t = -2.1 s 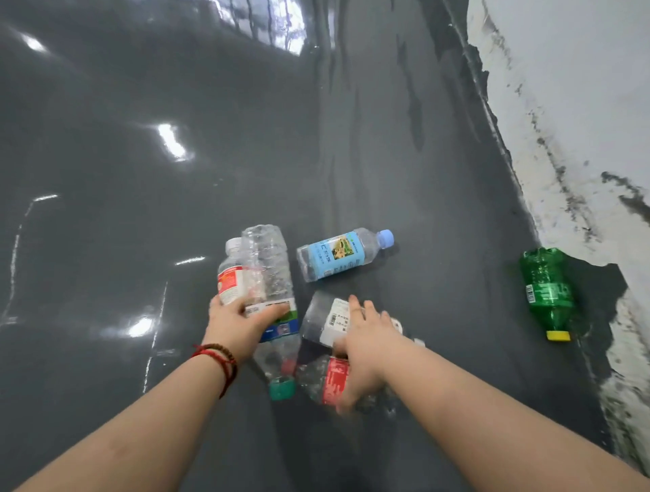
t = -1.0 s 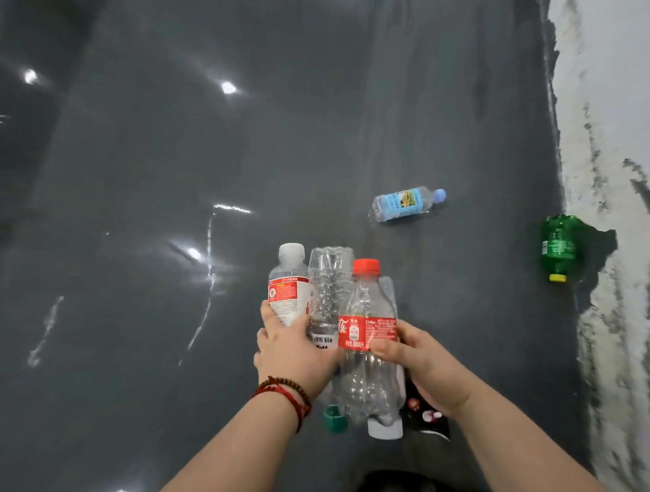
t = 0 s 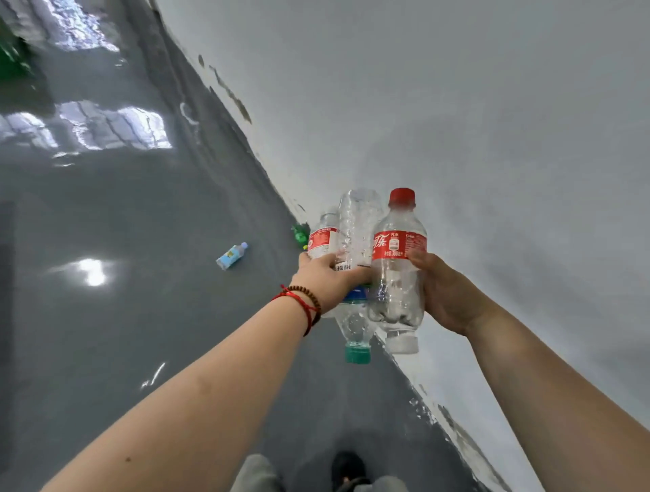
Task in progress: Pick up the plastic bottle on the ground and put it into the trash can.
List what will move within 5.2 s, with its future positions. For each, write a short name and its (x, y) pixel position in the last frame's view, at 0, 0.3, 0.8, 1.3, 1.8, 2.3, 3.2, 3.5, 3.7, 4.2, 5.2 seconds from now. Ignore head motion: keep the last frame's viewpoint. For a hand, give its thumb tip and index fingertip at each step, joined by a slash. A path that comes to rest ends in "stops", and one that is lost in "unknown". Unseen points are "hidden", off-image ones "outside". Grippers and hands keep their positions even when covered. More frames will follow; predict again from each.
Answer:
pair of clear water bottles with white and green caps: (343, 266) (492, 353) outside outside outside outside hidden hidden hidden hidden hidden
cola bottle and white-labelled bottle pair: (398, 269) (589, 417) outside hidden outside outside hidden hidden hidden hidden hidden
left hand: (380, 268)/(350, 260) (545, 398)/(489, 357) outside unknown
right hand: (404, 258)/(374, 255) (626, 430)/(538, 374) unknown

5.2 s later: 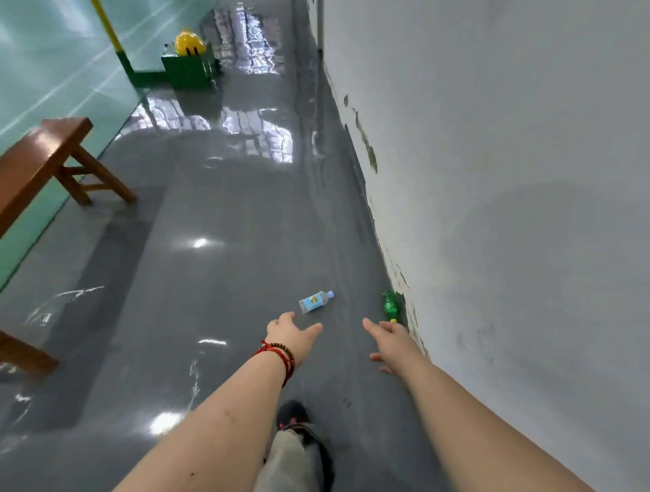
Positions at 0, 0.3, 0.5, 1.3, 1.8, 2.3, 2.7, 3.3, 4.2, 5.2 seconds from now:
small bottle with light blue label and cap: (315, 301) (315, 301) (315, 301) (315, 301) (315, 301) (315, 301) (321, 309) (325, 272) (133, 306) hidden
green soda bottle with yellow cap: (391, 305) (391, 305) (391, 305) (391, 305) (391, 305) (391, 305) (391, 305) (343, 255) (154, 249) hidden
left hand: (318, 319)/(290, 309) (326, 256)/(306, 252) (340, 234)/(322, 227) (332, 257)/(317, 244) (325, 292)/(313, 280) (322, 307)/(312, 294) (327, 313)/(314, 310) (330, 270)/(317, 274) (142, 283)/(135, 319) unknown
right hand: (365, 316)/(379, 319) (363, 261)/(381, 265) (365, 237)/(388, 237) (360, 260)/(377, 249) (358, 289)/(369, 275) (371, 308)/(381, 295) (385, 313)/(385, 302) (337, 267)/(334, 247) (175, 284)/(128, 254) unknown

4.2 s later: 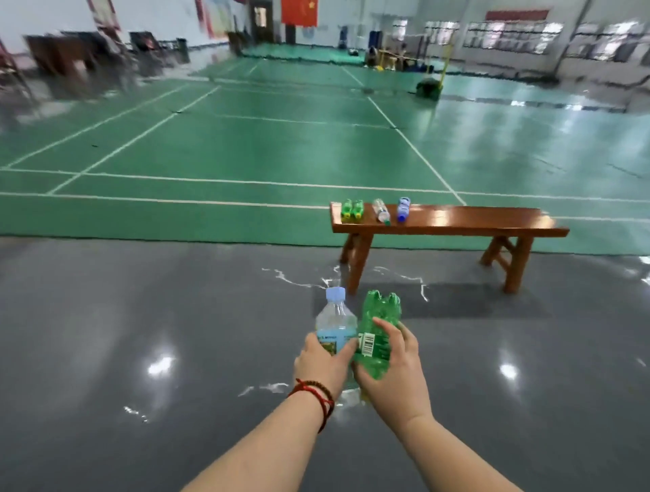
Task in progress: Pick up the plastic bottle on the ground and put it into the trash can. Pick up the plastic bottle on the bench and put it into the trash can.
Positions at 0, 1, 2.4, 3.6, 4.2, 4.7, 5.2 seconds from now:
small bottle with light blue label and cap: (336, 335) outside outside hidden hidden hidden hidden
green soda bottle with yellow cap: (378, 337) outside outside hidden hidden hidden hidden
left hand: (353, 336)/(328, 339) outside outside outside (191, 210)/(188, 198) (249, 190)/(249, 181) (339, 203)/(338, 194)
right hand: (354, 363)/(370, 318) outside outside outside (194, 211)/(221, 201) (266, 191)/(286, 185) (352, 204)/(368, 196)

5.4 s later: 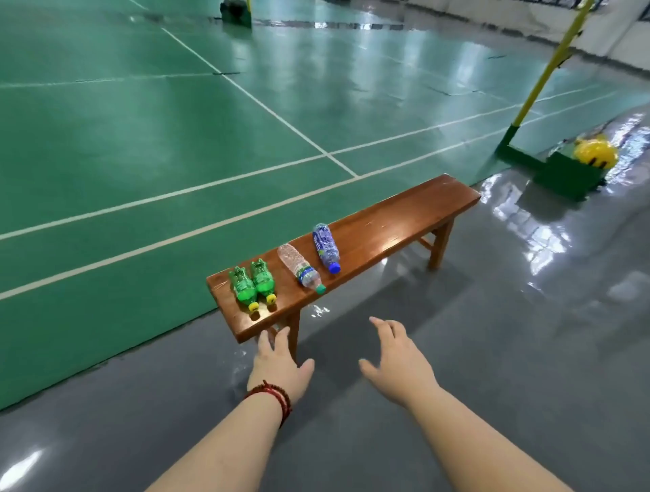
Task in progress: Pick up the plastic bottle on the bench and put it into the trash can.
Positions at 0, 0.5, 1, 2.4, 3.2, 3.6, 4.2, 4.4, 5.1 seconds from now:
pair of green soda bottles with yellow caps: (253, 284) (253, 284) (253, 284) (258, 292) outside outside hidden hidden hidden
clear bottle and dark blue bottle pair: (314, 259) (314, 259) (314, 259) (305, 258) (43, 447) outside hidden hidden hidden
left hand: (308, 353)/(283, 321) (278, 266)/(253, 256) (264, 271)/(237, 272) (277, 275)/(257, 302) outside outside unknown
right hand: (361, 353)/(374, 310) (308, 263)/(319, 240) (306, 241)/(317, 231) (298, 270)/(305, 261) (68, 479)/(50, 457) outside unknown

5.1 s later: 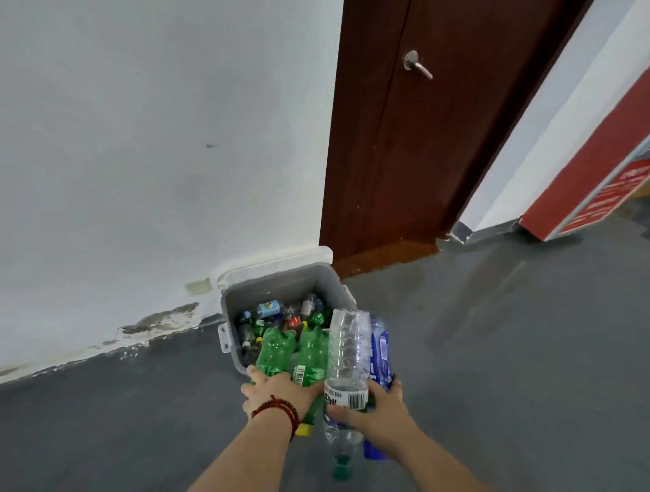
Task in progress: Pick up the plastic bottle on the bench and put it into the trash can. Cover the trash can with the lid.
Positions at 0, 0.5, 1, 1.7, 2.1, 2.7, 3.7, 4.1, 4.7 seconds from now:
pair of green soda bottles with yellow caps: (292, 367) (261, 321) (265, 337) (272, 343) (286, 316) stops
clear bottle and dark blue bottle pair: (357, 382) (315, 311) (317, 326) (311, 338) (289, 315) stops
left hand: (322, 378)/(284, 382) (285, 303)/(255, 316) (290, 310)/(260, 322) (292, 336)/(280, 330) (290, 324)/(271, 316) (282, 312)/(268, 298) unknown
right hand: (325, 407)/(344, 371) (286, 293)/(299, 282) (294, 301)/(309, 299) (296, 327)/(307, 315) (292, 322)/(297, 303) (284, 314)/(291, 296) (283, 260)/(288, 249) (284, 248)/(288, 241) (286, 245)/(287, 242)

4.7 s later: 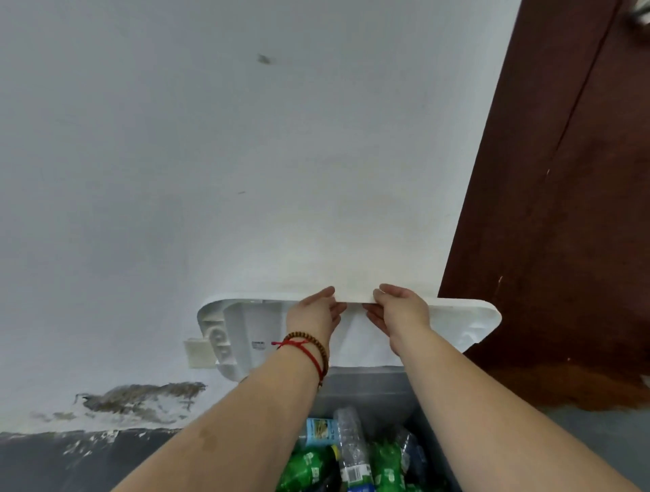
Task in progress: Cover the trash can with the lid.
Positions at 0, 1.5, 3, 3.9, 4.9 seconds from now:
white plastic trash can lid: (349, 334) (384, 383) (372, 471) (361, 475) outside
left hand: (331, 304)/(336, 293) (352, 378)/(353, 364) outside outside outside
right hand: (375, 294)/(377, 289) (404, 374)/(406, 352) outside outside outside/(491, 480)

